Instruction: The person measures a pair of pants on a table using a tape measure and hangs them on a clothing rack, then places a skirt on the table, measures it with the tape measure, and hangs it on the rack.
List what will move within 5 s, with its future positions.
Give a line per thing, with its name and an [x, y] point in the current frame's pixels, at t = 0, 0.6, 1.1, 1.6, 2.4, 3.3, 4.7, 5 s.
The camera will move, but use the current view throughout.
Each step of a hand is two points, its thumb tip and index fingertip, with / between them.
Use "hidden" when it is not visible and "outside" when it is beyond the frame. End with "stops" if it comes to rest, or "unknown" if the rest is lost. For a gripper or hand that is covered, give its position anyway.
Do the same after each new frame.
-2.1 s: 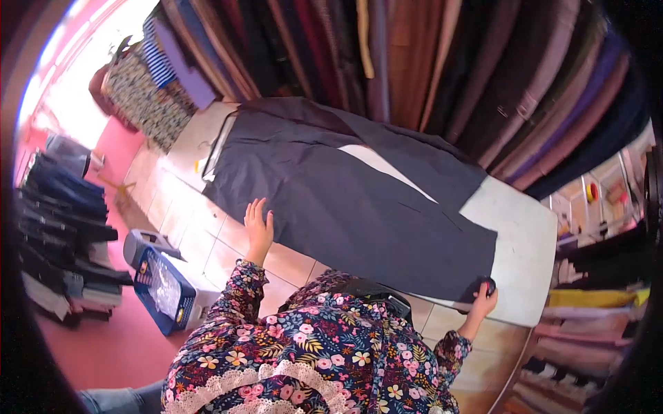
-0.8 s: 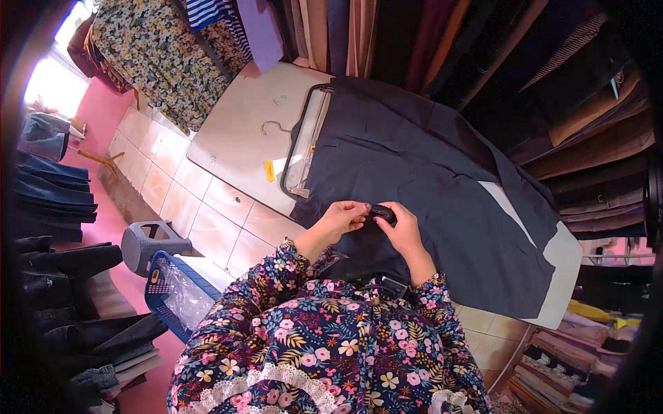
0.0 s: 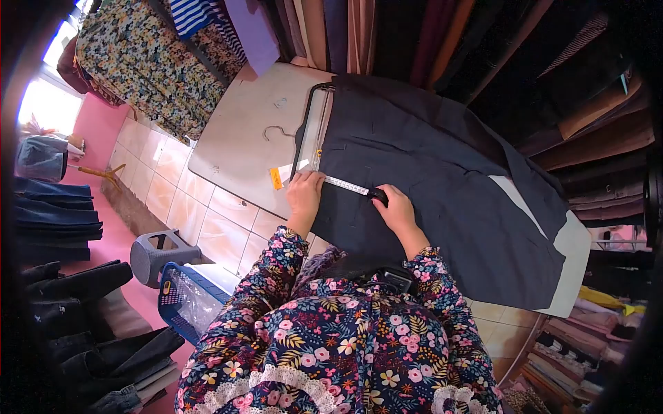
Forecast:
black retractable tape measure: [378, 195] [378, 192] [387, 196] [418, 206] [459, 222] [492, 244] [543, 266] [552, 269]
left hand: [322, 179]/[320, 176] [330, 195]/[324, 180] [333, 196]/[326, 178] [333, 194]/[324, 177] [337, 195]/[331, 177] [337, 196]/[335, 178] [345, 198]/[342, 177] [345, 197]/[340, 175]

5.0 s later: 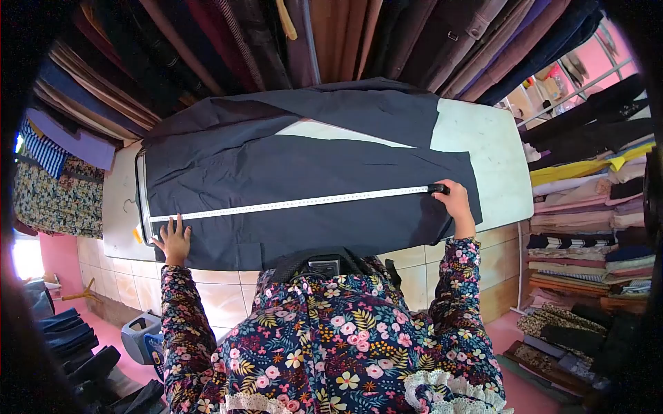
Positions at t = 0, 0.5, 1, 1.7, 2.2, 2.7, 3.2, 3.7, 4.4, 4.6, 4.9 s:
dark gray pants on a hanger: [290, 174] [290, 174] [290, 174] [290, 174] [290, 174] [290, 174] [290, 174] [290, 174] [290, 174] [290, 174] [270, 183]
black retractable tape measure: [438, 188] [470, 185] [484, 183] [484, 182] [482, 182] [482, 182] [480, 180] [479, 181] [576, 96] [556, 112] [499, 176]
right hand: [434, 195]/[437, 184] [463, 194]/[464, 183] [477, 194]/[476, 184] [478, 195]/[475, 185] [477, 196]/[475, 187] [477, 195]/[474, 187] [475, 197]/[473, 186] [473, 193]/[474, 185] [569, 110]/[574, 100] [553, 129]/[557, 117] [498, 179]/[503, 174]

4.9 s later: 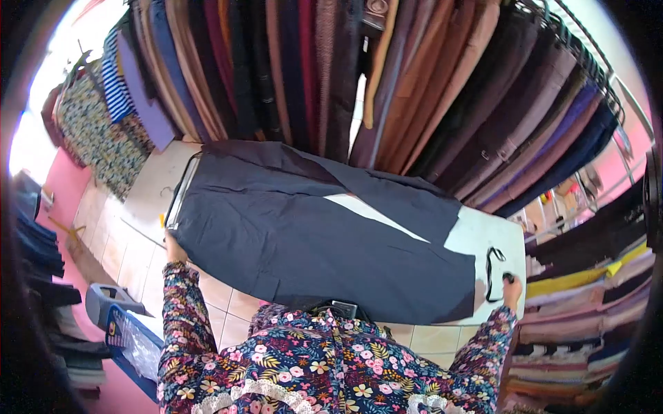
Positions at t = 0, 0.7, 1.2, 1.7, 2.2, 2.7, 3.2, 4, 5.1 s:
dark gray pants on a hanger: [309, 228] [282, 243] [269, 225] [217, 226] [227, 227] [267, 198] [405, 134] [319, 85] [340, 77]
black retractable tape measure: [509, 278] [489, 280] [499, 280] stops
left hand: [178, 230]/[180, 225] [146, 259]/[153, 258] [154, 242]/[155, 241] [125, 236]/[126, 236] [122, 206]/[126, 202] [154, 138]/[154, 113] [183, 198]/[182, 178] [168, 194]/[169, 186] [163, 192]/[165, 185]
right hand: [505, 279]/[510, 275] [477, 273]/[491, 264] [365, 251]/[368, 237] [291, 209]/[296, 191] [239, 128]/[245, 111] [287, 95]/[280, 89] unknown

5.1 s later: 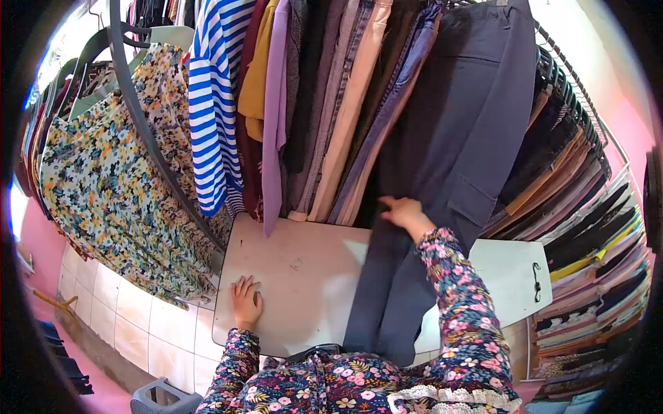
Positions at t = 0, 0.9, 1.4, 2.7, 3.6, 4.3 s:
dark gray pants on a hanger: [456, 155] [474, 165] [466, 188] [469, 177] [470, 140] [470, 140]
champagne pleated skirt on a hanger: [370, 171] [370, 171] [370, 171] [370, 171] [370, 171] [402, 119]
right hand: [382, 216]/[385, 200] [376, 192]/[376, 189] [383, 238]/[376, 240] [352, 236]/[351, 233] outside outside

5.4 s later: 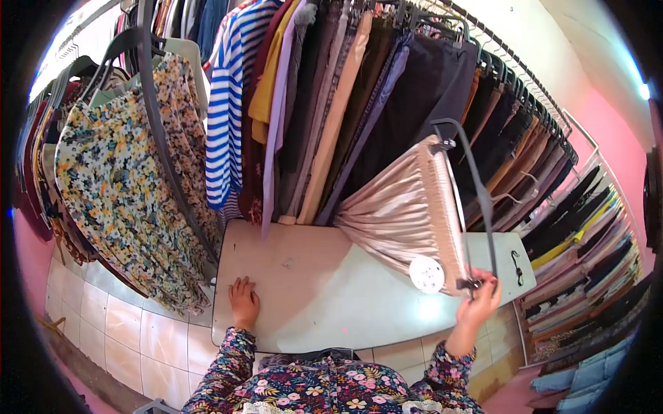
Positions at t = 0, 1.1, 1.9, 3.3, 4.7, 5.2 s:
black retractable tape measure: [519, 271] [519, 271] [519, 271] [519, 271] [512, 273] [483, 258]
champagne pleated skirt on a hanger: [409, 212] [523, 369] [479, 328] [407, 301] stops
left hand: [253, 294]/[253, 285] [417, 311]/[424, 294] [471, 305]/[474, 303] [427, 289]/[420, 273] [421, 271]/[420, 255] [411, 287]/[411, 273]
right hand: [492, 279]/[483, 274] [566, 406]/[573, 399] [558, 299]/[552, 303] [451, 271]/[452, 259] [508, 276]/[512, 272] [478, 263]/[478, 257]

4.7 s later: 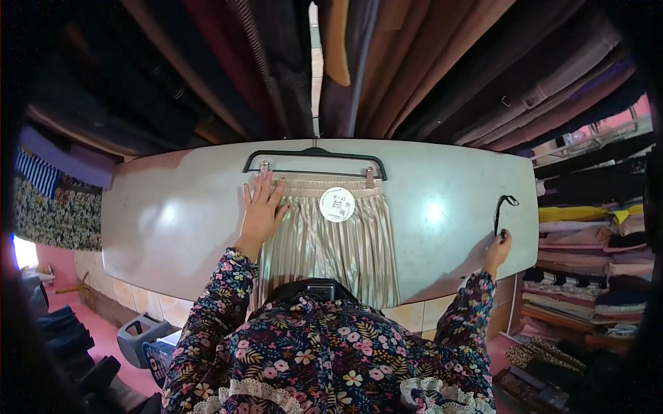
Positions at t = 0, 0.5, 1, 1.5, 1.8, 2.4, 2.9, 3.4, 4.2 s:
black retractable tape measure: [503, 236] [407, 214] [292, 222] [292, 212] [288, 211] [288, 209] [287, 208] [300, 211] [349, 212]
left hand: [285, 208]/[282, 181] [266, 232]/[266, 211] [284, 215]/[291, 214] [255, 203]/[255, 201] [254, 198]/[252, 198] [261, 210]/[256, 197] stops
right hand: [497, 236]/[506, 230] [409, 214]/[414, 200] [298, 224]/[299, 209] [300, 215]/[301, 203] [297, 214]/[298, 202] [297, 212]/[297, 201] [297, 211]/[296, 201] [311, 215]/[311, 203] [359, 216]/[360, 203]

